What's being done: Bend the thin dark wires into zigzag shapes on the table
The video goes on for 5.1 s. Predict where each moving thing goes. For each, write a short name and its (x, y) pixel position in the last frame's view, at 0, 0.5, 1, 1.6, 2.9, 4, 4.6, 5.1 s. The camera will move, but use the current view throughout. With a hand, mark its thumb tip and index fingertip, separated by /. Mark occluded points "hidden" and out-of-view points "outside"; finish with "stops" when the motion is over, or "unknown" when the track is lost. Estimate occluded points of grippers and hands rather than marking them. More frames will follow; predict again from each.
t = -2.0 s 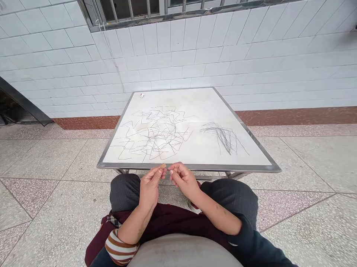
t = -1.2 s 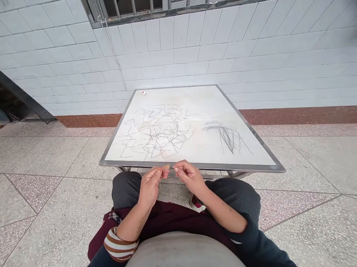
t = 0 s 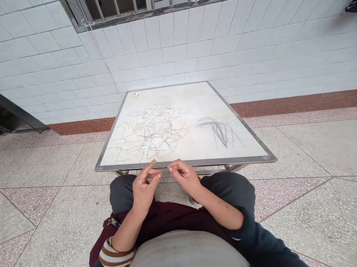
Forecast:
thin dark wire: (165, 169) (161, 172) (159, 169) (161, 173) (159, 176) (159, 179) (165, 177) (169, 177)
left hand: (160, 175)/(154, 161) (157, 173)/(153, 160) (148, 170)/(142, 158) (159, 171)/(161, 165) (156, 170)/(153, 162) (158, 175)/(159, 166) (164, 176)/(163, 169) (168, 177)/(166, 167)
right hand: (171, 170)/(169, 170) (169, 173)/(166, 172) (172, 166)/(169, 166) (164, 176)/(164, 171) (163, 179)/(160, 178) (163, 183)/(159, 185) (172, 182)/(169, 179) (172, 175)/(170, 174)

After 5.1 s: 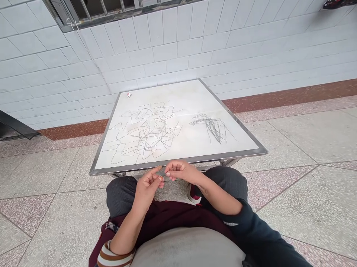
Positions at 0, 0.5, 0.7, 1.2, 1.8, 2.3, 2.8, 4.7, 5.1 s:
thin dark wire: (164, 177) (164, 178) (165, 178) (163, 176) (167, 160) (167, 148) (167, 142) hidden hidden
thin dark wire: hidden hidden hidden hidden hidden hidden hidden (197, 126) (171, 136)
left hand: (163, 177)/(161, 167) (166, 179)/(165, 167) (166, 180)/(165, 167) (164, 175)/(157, 162) (165, 156)/(162, 151) (173, 177)/(174, 174) (169, 175)/(169, 174) (186, 174)/(187, 176) (168, 133)/(169, 131)
right hand: (167, 175)/(165, 174) (167, 168)/(162, 170) (168, 165)/(165, 168) (171, 165)/(167, 163) (172, 160)/(170, 160) (174, 150)/(171, 150) (175, 144)/(172, 144) (199, 124)/(199, 126) (171, 134)/(173, 135)

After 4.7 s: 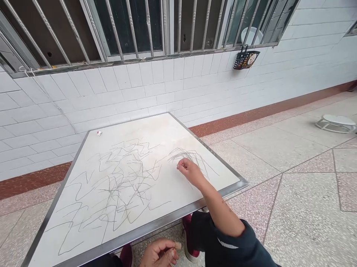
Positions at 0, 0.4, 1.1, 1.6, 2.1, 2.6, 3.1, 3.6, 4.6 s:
thin dark wire: (177, 168) (149, 192) (133, 197) (130, 195) (132, 191) stops
left hand: (177, 247)/(179, 245) (145, 189)/(146, 183) (126, 188)/(127, 185) stops
right hand: (179, 166)/(179, 168) (149, 190)/(151, 191) (133, 196)/(135, 199) (132, 193)/(133, 197) (135, 192)/(136, 192) (134, 192)/(135, 192) (136, 193)/(135, 195) (135, 192)/(136, 192) (137, 190)/(137, 190)

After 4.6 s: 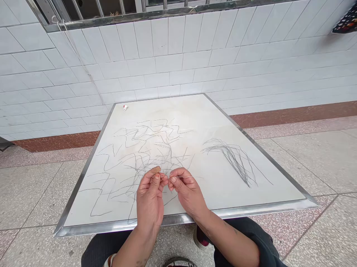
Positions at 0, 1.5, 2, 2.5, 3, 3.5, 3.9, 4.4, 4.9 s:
thin dark wire: (168, 179) (168, 179) (156, 190) (125, 219) (154, 190) (156, 166) hidden hidden hidden
left hand: (159, 175)/(158, 170) (163, 175)/(167, 167) (148, 189)/(151, 177) (126, 214)/(134, 203) (154, 188)/(157, 185) (161, 169)/(158, 163) (154, 169)/(155, 175) (190, 251)/(187, 254) (182, 238)/(181, 244)
right hand: (172, 178)/(172, 178) (171, 179)/(171, 185) (177, 186)/(173, 190) (208, 194)/(203, 193) (200, 204)/(196, 206) (200, 201)/(196, 203) (199, 200)/(195, 203) (196, 200)/(192, 200) (230, 151)/(227, 152)

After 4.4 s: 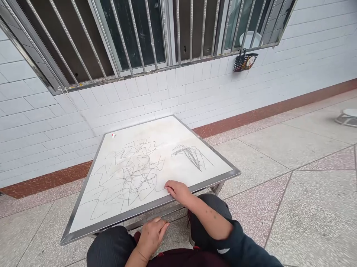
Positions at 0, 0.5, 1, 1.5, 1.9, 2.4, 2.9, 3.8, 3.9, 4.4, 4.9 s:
thin dark wire: hidden hidden (189, 153) (188, 154) (188, 151) (166, 175) (152, 214) (155, 208) (154, 208) (150, 209) (151, 210)
left hand: (167, 226)/(167, 232) (164, 222)/(165, 229) (166, 219)/(167, 226) (165, 221)/(167, 227) (165, 222)/(167, 228) (154, 206)/(157, 202) (147, 215)/(148, 203) (146, 212)/(146, 201) (148, 211)/(147, 201) (143, 212)/(144, 202) (146, 212)/(146, 204)
right hand: (167, 189)/(165, 190) (188, 153)/(187, 154) (190, 155)/(190, 156) (189, 155)/(188, 156) (190, 152)/(188, 150) (169, 177)/(168, 177) (157, 217)/(156, 219) (158, 203)/(157, 209) (158, 203)/(157, 210) (155, 207)/(153, 213) (153, 208)/(153, 211)

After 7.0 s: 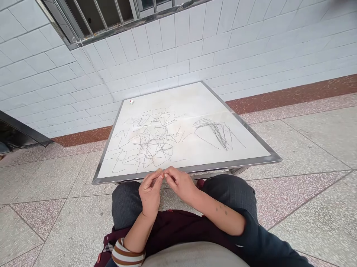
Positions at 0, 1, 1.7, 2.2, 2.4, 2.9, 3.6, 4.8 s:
thin dark wire: (164, 174) (161, 175) (158, 179) (159, 182) (159, 181) (160, 182) (167, 182) (164, 179)
left hand: (163, 177)/(162, 173) (160, 175)/(156, 168) (154, 175)/(151, 167) (151, 175)/(150, 171) (155, 176)/(154, 170) (156, 176)/(156, 169) (166, 179)/(165, 171) (164, 175)/(164, 167)
right hand: (167, 177)/(166, 179) (166, 179)/(165, 183) (162, 185)/(159, 181) (162, 186)/(160, 183) (163, 184)/(160, 183) (163, 184)/(159, 185) (169, 183)/(171, 182) (165, 182)/(163, 178)

